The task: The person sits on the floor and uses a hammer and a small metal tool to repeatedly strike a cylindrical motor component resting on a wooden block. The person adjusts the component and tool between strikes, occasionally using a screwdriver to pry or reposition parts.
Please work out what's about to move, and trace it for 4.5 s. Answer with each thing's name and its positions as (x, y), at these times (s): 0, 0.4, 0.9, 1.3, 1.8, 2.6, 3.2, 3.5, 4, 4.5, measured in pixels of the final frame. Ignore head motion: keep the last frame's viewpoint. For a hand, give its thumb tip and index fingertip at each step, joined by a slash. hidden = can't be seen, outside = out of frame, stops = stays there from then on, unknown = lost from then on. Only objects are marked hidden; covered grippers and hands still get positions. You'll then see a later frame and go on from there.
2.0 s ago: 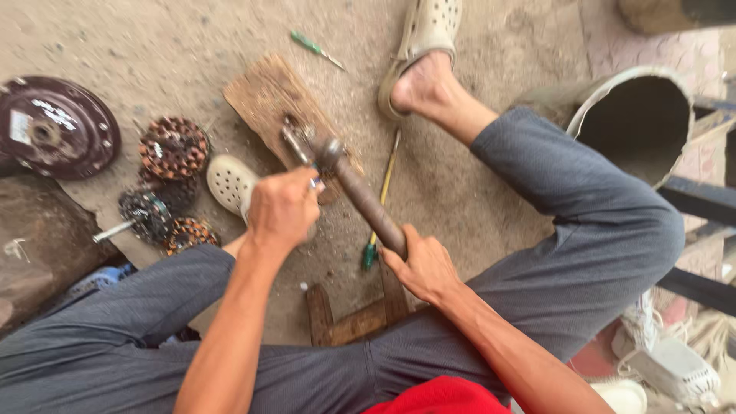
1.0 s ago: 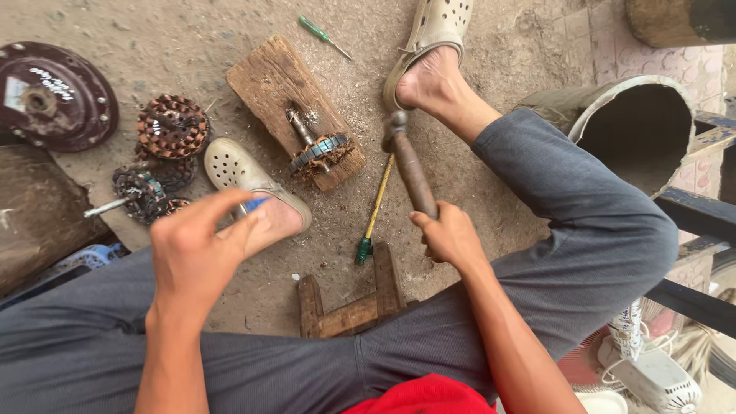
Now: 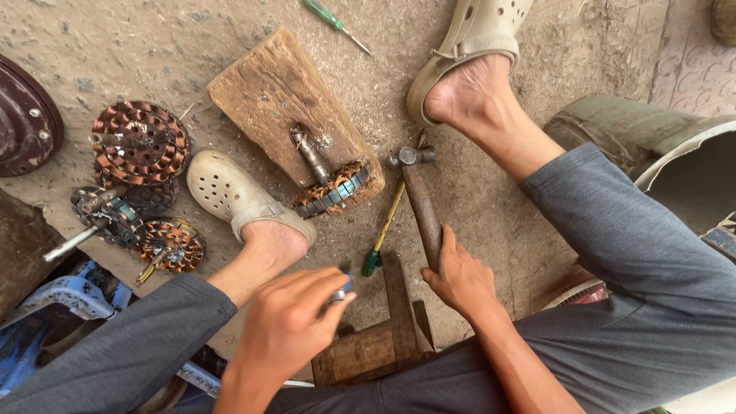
metal chisel with blue grip: (342, 290) (364, 277) (388, 290) (406, 275) (401, 295) (363, 217) (421, 326) (449, 317) (362, 260) (348, 250)
motor stator with copper windings and shaft: (332, 190) (332, 190) (332, 190) (332, 190) (331, 182) (339, 167) (331, 168) (328, 181) (328, 181) (333, 181)
left hand: (348, 297)/(342, 279) (361, 294)/(357, 276) (382, 301)/(387, 278) (345, 257)/(339, 240) (319, 212)/(305, 165) (318, 181)/(316, 169) (322, 183)/(318, 164) (310, 213)/(306, 170) (322, 208)/(305, 175) (324, 207)/(315, 174)
right hand: (426, 273)/(450, 225) (419, 266)/(429, 220) (390, 305)/(382, 274) (400, 284)/(394, 270) (397, 310)/(395, 291) (373, 241)/(361, 224) (426, 341)/(417, 312) (457, 334)/(452, 308) (360, 273)/(374, 265) (356, 262)/(353, 257)

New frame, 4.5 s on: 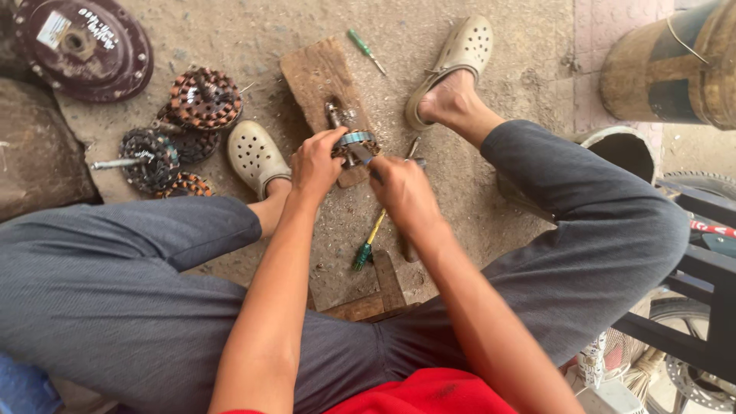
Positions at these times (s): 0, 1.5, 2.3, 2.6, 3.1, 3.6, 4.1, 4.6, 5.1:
ball-peen hammer with wooden handle: (408, 213) (408, 213) (420, 169) (449, 163) (449, 161) (421, 179) (479, 145) (404, 180) (481, 151)
metal chisel with blue grip: (369, 163) (348, 132) (341, 125) (344, 120) (350, 141) (347, 152) (363, 146) (362, 150) (362, 153)
left hand: (341, 160)/(343, 127) (351, 146)/(344, 143) (355, 140)/(354, 129) (352, 140)/(349, 131) (352, 156)/(336, 151) (354, 162)/(350, 145) (352, 164)/(345, 152) (356, 163)/(346, 156) (348, 168)/(342, 160)
right hand: (374, 175)/(372, 171) (384, 145)/(376, 113) (412, 188)/(430, 195) (433, 191)/(433, 187) (445, 229)/(461, 199) (438, 233)/(458, 216) (465, 226)/(476, 208) (431, 240)/(453, 222) (469, 226)/(487, 220)

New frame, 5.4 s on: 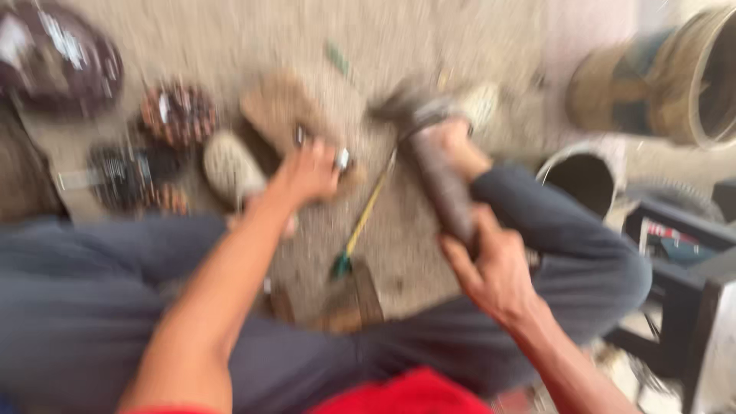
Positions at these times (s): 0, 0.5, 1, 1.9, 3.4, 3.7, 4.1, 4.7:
ball-peen hammer with wooden handle: (439, 175) (386, 201) (501, 251) (452, 149) (501, 166) (492, 149) (431, 170) (542, 252)
metal chisel with blue grip: (342, 160) (334, 153) (326, 145) (339, 159) (347, 161) (349, 154) (350, 156) (327, 138)
motor stator with copper windings and shaft: hidden hidden (339, 154) (336, 171) hidden hidden hidden (334, 164)
left hand: (336, 173)/(329, 159) (332, 173)/(330, 168) (327, 168)/(321, 151) (346, 162)/(334, 159) (348, 177)/(337, 172) (349, 171)/(341, 164) (352, 172)/(339, 166) (342, 154)/(327, 143)
right hand: (439, 240)/(449, 225) (413, 250)/(433, 234) (489, 289)/(486, 294) (463, 227)/(477, 205) (456, 233)/(472, 228) (467, 226)/(480, 215) (425, 247)/(441, 233) (517, 294)/(516, 292)

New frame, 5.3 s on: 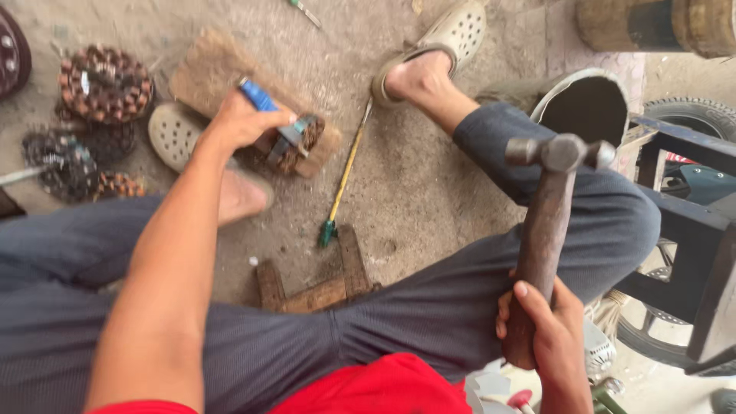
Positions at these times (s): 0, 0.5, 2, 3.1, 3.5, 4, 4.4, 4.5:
ball-peen hammer with wooden handle: (543, 236) (538, 219) (439, 123) (534, 166) (621, 238) (628, 229) (627, 227) (625, 224)
metal chisel with blue grip: (269, 110) (280, 116) (319, 131) (306, 139) (275, 110) (238, 87) (287, 127) (294, 126)
motor stator with copper windings and shaft: (293, 140) (298, 131) hidden (310, 138) (296, 135) (293, 137) (299, 133) (299, 142)
left hand: (294, 123)/(282, 113) (302, 117)/(298, 119) (322, 150)/(301, 127) (316, 139)/(299, 128) (295, 116)/(289, 114) (264, 93)/(249, 88) (305, 139)/(299, 132) (308, 138)/(304, 130)
right hand: (522, 287)/(513, 279) (520, 261)/(512, 260) (413, 224)/(433, 210) (504, 244)/(507, 239) (590, 285)/(579, 278) (613, 268)/(593, 265) (608, 270)/(589, 270) (606, 267)/(589, 269)

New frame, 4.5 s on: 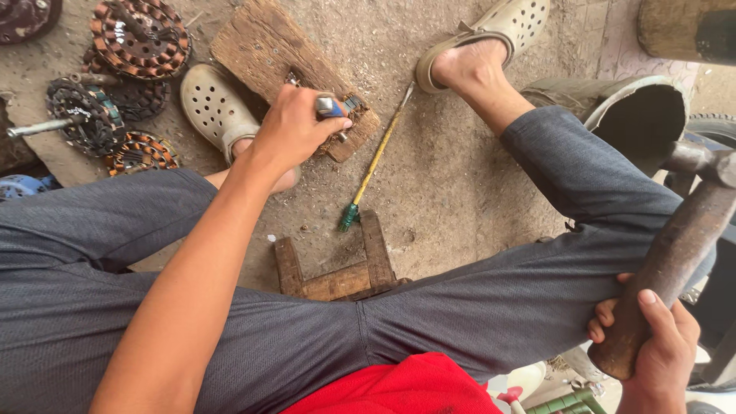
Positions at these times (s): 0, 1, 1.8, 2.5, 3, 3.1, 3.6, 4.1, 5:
ball-peen hammer with wooden handle: (676, 253) (464, 173) (668, 299) (684, 282) (671, 273) (666, 272) (670, 278) (676, 279) (559, 220)
metal chisel with blue grip: (333, 108) (347, 131) (333, 105) (328, 99) (332, 119) (331, 126) hidden hidden (306, 150)
motor stator with copper windings and shaft: (343, 117) (343, 117) (343, 129) (332, 129) (345, 132) (345, 134) (351, 127) (340, 123) (340, 140)
left hand: (347, 123)/(343, 113) (353, 141)/(346, 136) (338, 127)/(342, 83) (339, 124)/(340, 113) (335, 135)/(338, 123) (326, 135)/(339, 124) (327, 136)/(326, 134) (314, 147)/(312, 124) (292, 164)/(289, 162)
right hand: (649, 295)/(626, 292) (430, 249)/(453, 225) (621, 344)/(619, 330) (655, 336)/(627, 309) (639, 328)/(610, 309) (636, 328)/(607, 309) (642, 334)/(614, 312) (649, 337)/(621, 313) (544, 269)/(547, 257)

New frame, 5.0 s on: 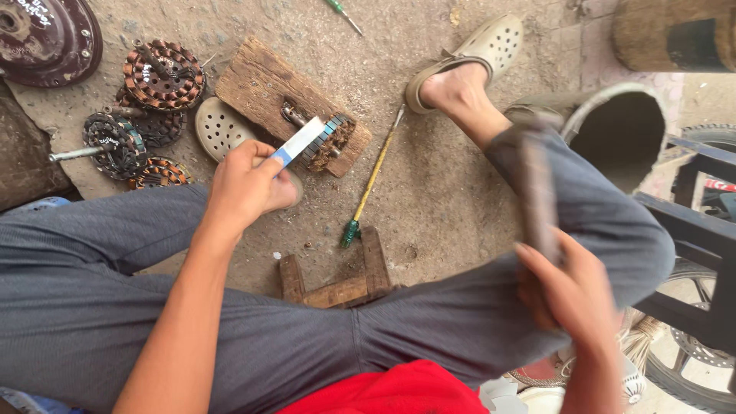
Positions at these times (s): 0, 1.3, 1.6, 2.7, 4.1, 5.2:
ball-peen hammer with wooden handle: (537, 207) (372, 143) (372, 143) (372, 143) (372, 143) (393, 119)
metal chisel with blue grip: (292, 147) (390, 148) (379, 148) (326, 138) hidden (324, 135)
motor stator with copper windings and shaft: (323, 138) (321, 134) (325, 130) (326, 128) (311, 130) (330, 117)
left hand: (278, 159)/(277, 160) (319, 164)/(295, 123) (330, 155)/(310, 129) (333, 152)/(314, 120) (334, 135)/(335, 130) (325, 129)/(333, 107)
right hand: (523, 251)/(527, 242) (393, 158)/(400, 164) (382, 157)/(387, 149) (327, 139)/(328, 137) (322, 121)/(325, 106) (385, 157)/(399, 166)

